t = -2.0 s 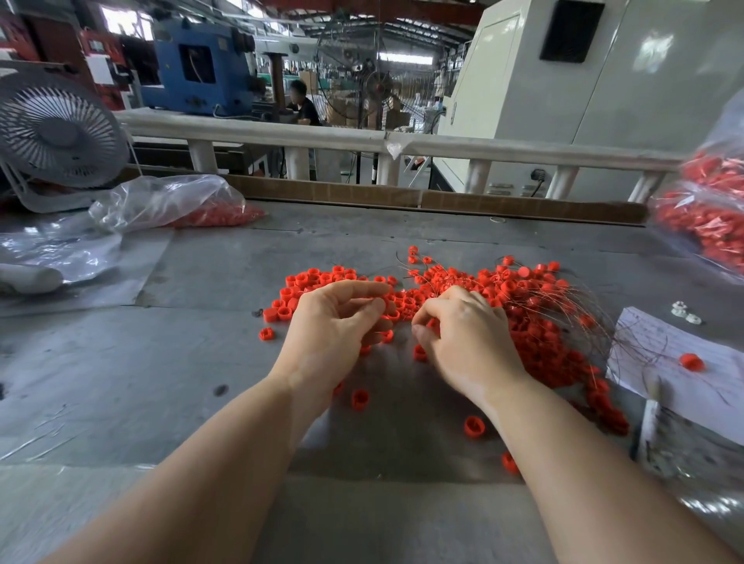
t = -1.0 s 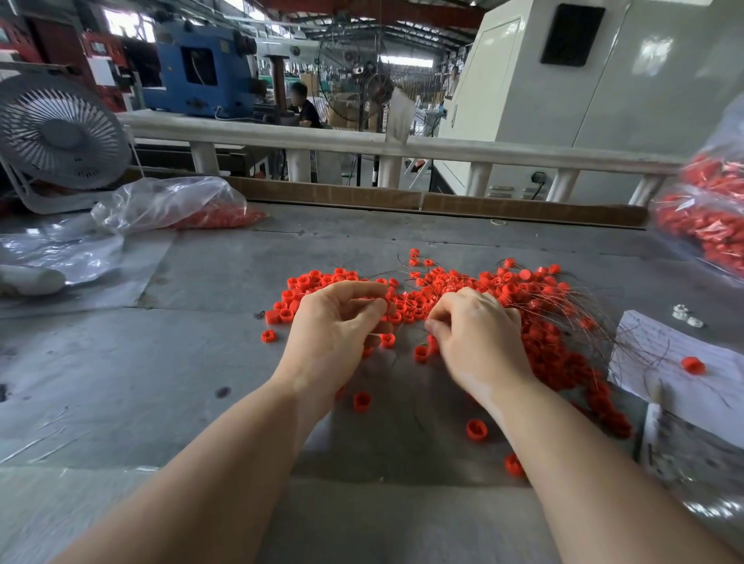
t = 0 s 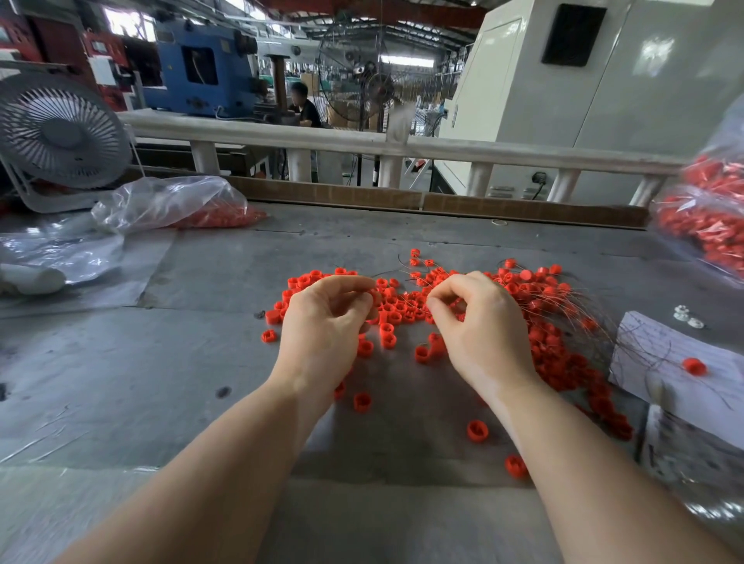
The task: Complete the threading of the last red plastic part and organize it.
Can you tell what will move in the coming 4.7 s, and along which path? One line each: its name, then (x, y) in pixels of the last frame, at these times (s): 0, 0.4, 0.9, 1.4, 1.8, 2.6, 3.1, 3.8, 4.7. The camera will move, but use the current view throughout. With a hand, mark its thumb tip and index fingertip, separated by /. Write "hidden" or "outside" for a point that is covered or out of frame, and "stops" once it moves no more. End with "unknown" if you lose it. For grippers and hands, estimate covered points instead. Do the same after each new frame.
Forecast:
red plastic seal cap: hidden hidden hidden hidden (349, 271) (292, 246) (398, 303) hidden hidden
thin metal wire: (423, 298) (439, 288) (413, 302) (407, 307) (412, 317) (427, 280) (409, 294) (421, 291) (418, 289)
left hand: (366, 295)/(382, 282) (374, 299)/(389, 286) (393, 304)/(408, 294) (381, 296)/(399, 284) (348, 265)/(356, 244) (290, 245)/(294, 223) (395, 299)/(413, 284) (368, 313)/(392, 303) (389, 288)/(397, 300)
right hand: (436, 295)/(429, 306) (447, 283)/(443, 291) (416, 301)/(413, 300) (408, 313)/(401, 307) (415, 315)/(410, 310) (434, 282)/(427, 278) (407, 296)/(395, 280) (429, 289)/(414, 281) (427, 284)/(414, 281)

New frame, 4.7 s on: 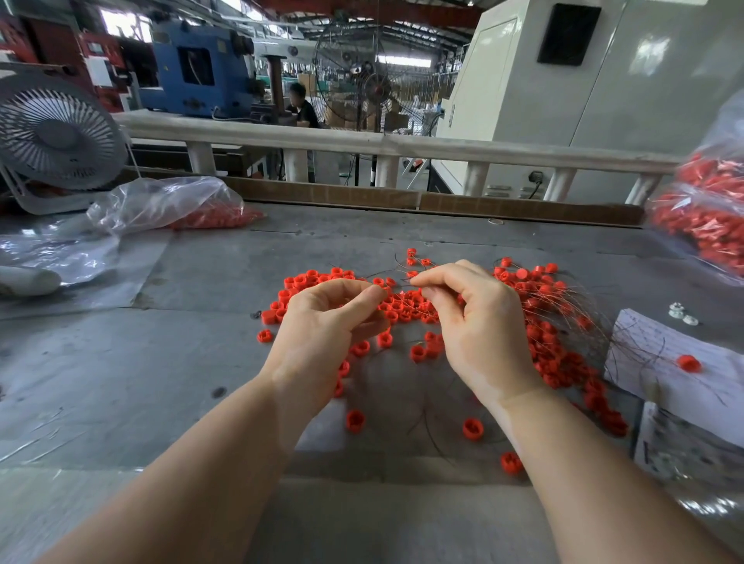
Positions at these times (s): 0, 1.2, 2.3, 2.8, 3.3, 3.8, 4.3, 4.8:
left hand: (386, 287)/(393, 299) (382, 304)/(397, 285) (399, 308)/(400, 293) (397, 311)/(403, 285) (393, 310)/(406, 280) (393, 309)/(405, 285) (384, 298)/(407, 283) (382, 299)/(406, 282)
right hand: (423, 282)/(410, 279) (415, 288)/(404, 289) (408, 291)/(396, 290) (406, 290)/(395, 289) (403, 295)/(395, 292) stops

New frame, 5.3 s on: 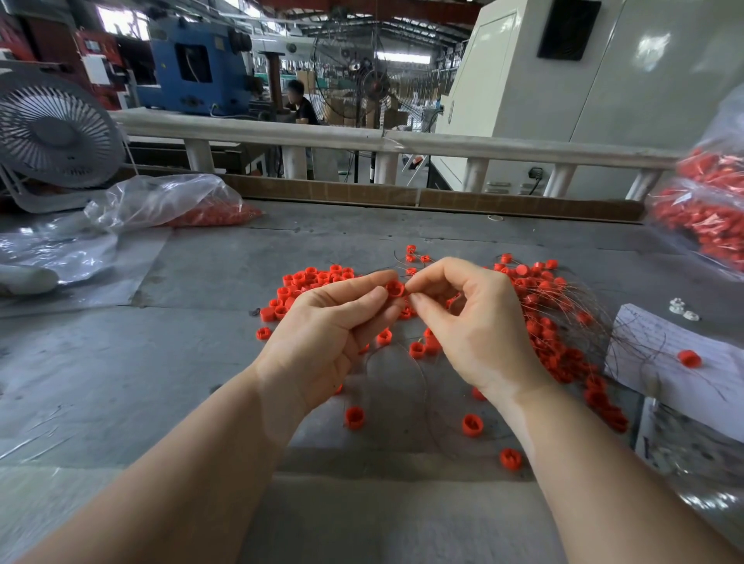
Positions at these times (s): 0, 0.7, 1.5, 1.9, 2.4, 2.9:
red plastic seal cap: (395, 287) (396, 283) (392, 288) (394, 296) (398, 306) (400, 308)
thin metal wire: (408, 290) (410, 286) (406, 292) (407, 300) (411, 308) (415, 309)
left hand: (384, 298)/(404, 277) (385, 296)/(403, 273) (383, 302)/(400, 279) (384, 306)/(398, 285) (385, 306)/(401, 293) (390, 297)/(406, 301)
right hand: (406, 291)/(399, 290) (400, 290)/(405, 280) (400, 298)/(402, 290) (402, 304)/(400, 298) (410, 311)/(404, 306) (423, 303)/(408, 297)

